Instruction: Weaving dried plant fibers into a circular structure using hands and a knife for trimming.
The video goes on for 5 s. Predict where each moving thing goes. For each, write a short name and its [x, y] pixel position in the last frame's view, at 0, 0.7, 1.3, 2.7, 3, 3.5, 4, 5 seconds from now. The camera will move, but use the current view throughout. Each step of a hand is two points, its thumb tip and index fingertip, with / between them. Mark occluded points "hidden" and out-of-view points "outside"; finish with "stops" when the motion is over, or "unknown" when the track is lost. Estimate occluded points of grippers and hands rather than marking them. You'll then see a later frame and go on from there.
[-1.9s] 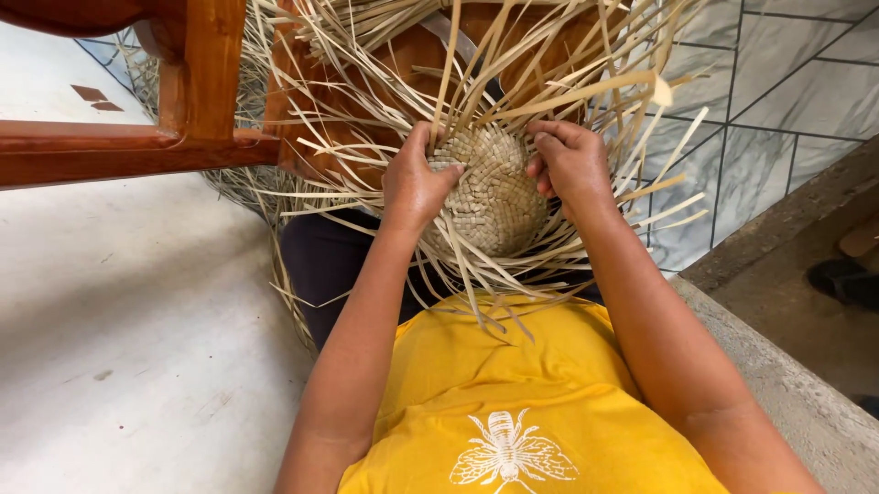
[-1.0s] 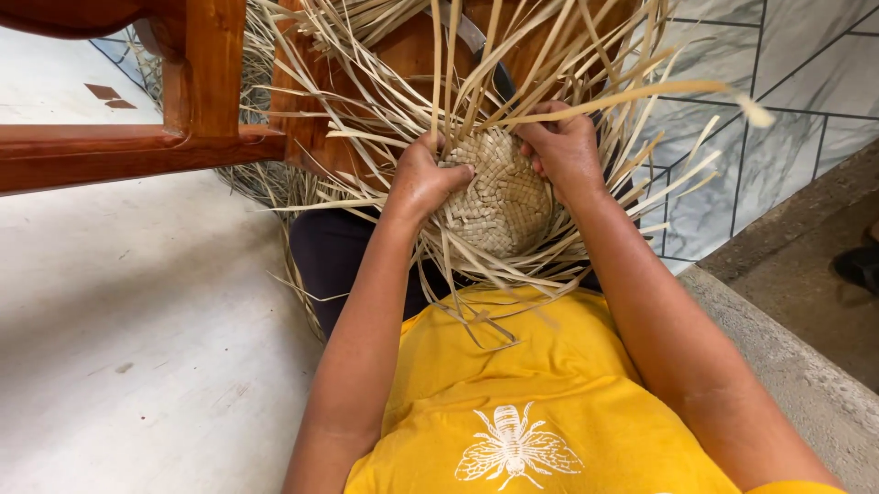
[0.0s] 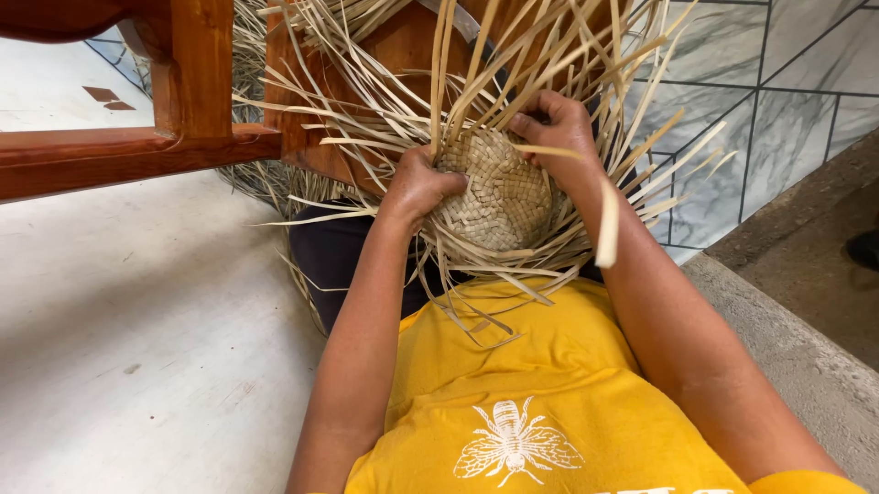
right hand: [517, 119]/[517, 117] [515, 118]/[516, 111] [514, 126]/[514, 113] [524, 107]/[522, 105] [526, 106]/[526, 100] [512, 132]/[519, 119] stops

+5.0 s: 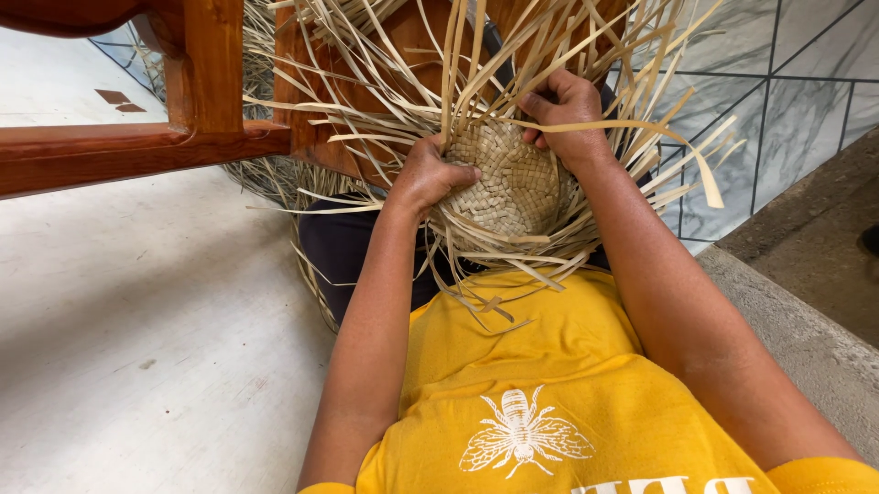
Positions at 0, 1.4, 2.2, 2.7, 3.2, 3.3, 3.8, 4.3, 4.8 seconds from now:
right hand: [522, 100]/[527, 100] [522, 100]/[528, 97] [530, 98]/[534, 100] [532, 105]/[528, 106] [512, 111]/[520, 105] [517, 120]/[516, 111] [514, 113]/[518, 110] [512, 116]/[514, 108] [506, 119]/[512, 116]

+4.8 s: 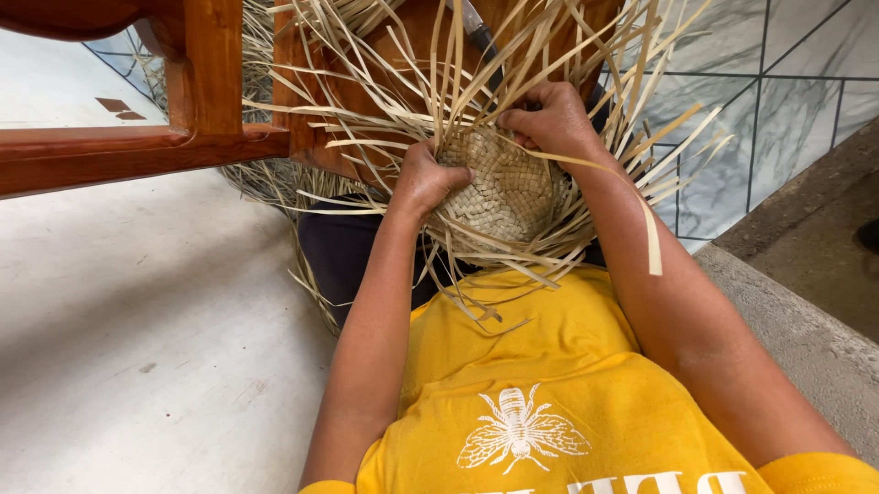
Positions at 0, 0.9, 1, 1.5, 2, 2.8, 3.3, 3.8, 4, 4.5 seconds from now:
left hand: [469, 181]/[463, 159] [466, 183]/[458, 157] [471, 182]/[463, 162] [471, 162]/[460, 151] [465, 191]/[414, 112] [426, 176]/[422, 166] [432, 202]/[425, 152] [437, 207]/[434, 159] stops
right hand: [502, 122]/[508, 119] [512, 106]/[512, 98] [515, 103]/[520, 98] [532, 133]/[535, 122] [545, 152]/[537, 145] [478, 171]/[453, 162] [424, 144]/[430, 147] [422, 135]/[426, 134] [422, 134]/[428, 135] [425, 126]/[430, 129]

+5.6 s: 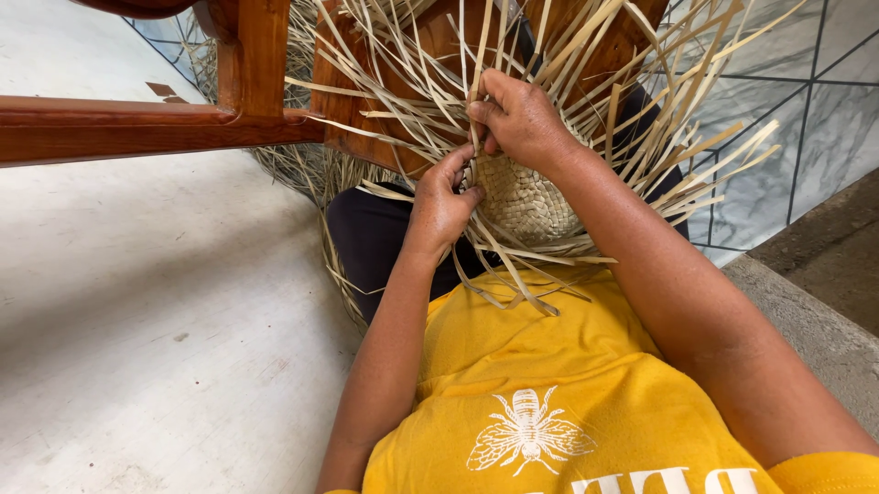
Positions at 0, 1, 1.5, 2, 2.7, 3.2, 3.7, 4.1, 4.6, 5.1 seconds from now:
left hand: [477, 198]/[472, 150] [491, 167]/[483, 146] [490, 169]/[488, 141] [490, 169]/[493, 151] [492, 169]/[494, 153] [490, 170]/[494, 156] stops
right hand: [470, 110]/[474, 114] [514, 114]/[502, 105] [494, 110]/[494, 109] [495, 104]/[496, 109] [496, 104]/[494, 105] [495, 99]/[495, 103] stops

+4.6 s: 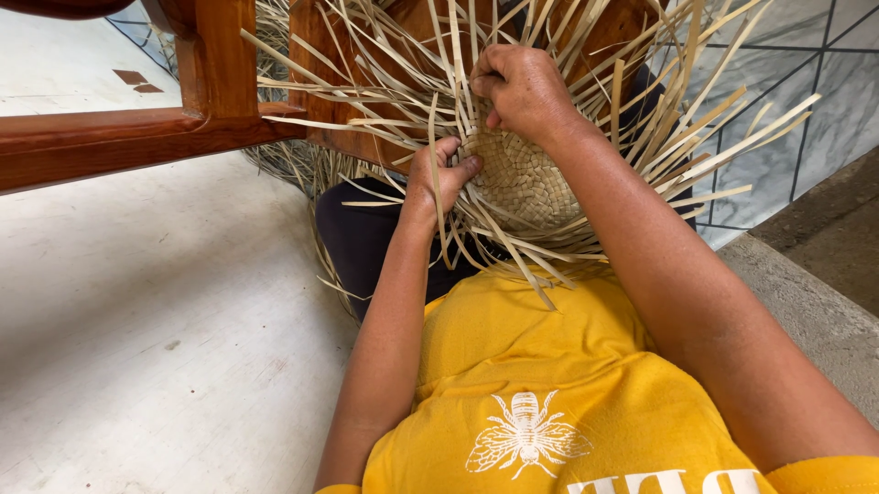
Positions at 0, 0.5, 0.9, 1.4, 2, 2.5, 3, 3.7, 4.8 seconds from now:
left hand: [475, 167]/[477, 158] [476, 167]/[477, 156] [477, 167]/[479, 152] [475, 169]/[476, 158] [480, 183]/[485, 151] [478, 182]/[480, 162] [480, 183]/[480, 164] [489, 177]/[477, 164] [566, 202]/[587, 182]
right hand: [478, 88]/[475, 90] [476, 88]/[476, 91] [475, 91]/[479, 84] [488, 99]/[470, 98] [471, 115]/[469, 110] [471, 111]/[469, 106] [470, 109]/[468, 104] [573, 102]/[570, 95] [633, 163]/[626, 163]

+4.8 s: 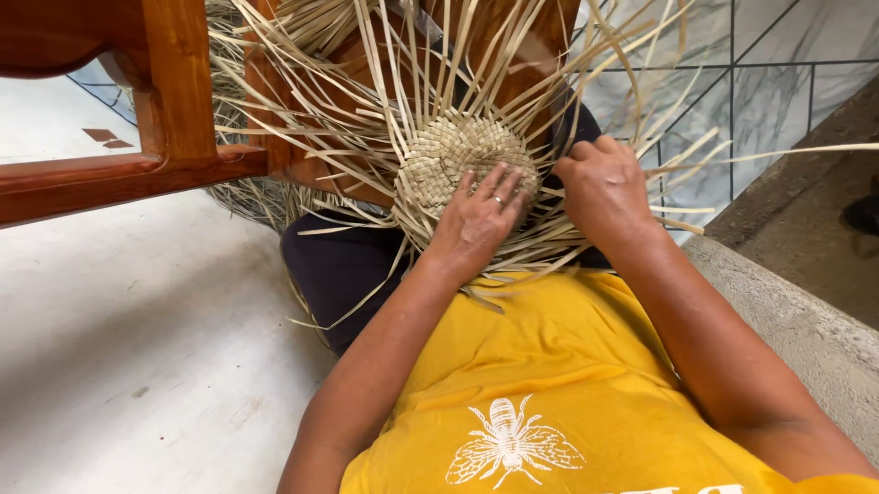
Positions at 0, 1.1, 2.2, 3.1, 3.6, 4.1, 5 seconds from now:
left hand: [510, 215]/[526, 194] [501, 218]/[518, 192] [496, 220]/[513, 197] [490, 216]/[507, 190] [489, 212]/[507, 187] [484, 215]/[506, 186] [483, 216]/[506, 186]
right hand: [565, 174]/[560, 175] [546, 174]/[529, 156] [540, 178]/[556, 176] [545, 181]/[563, 181] [548, 183]/[561, 180] [553, 184]/[564, 183] [556, 186]/[564, 184]

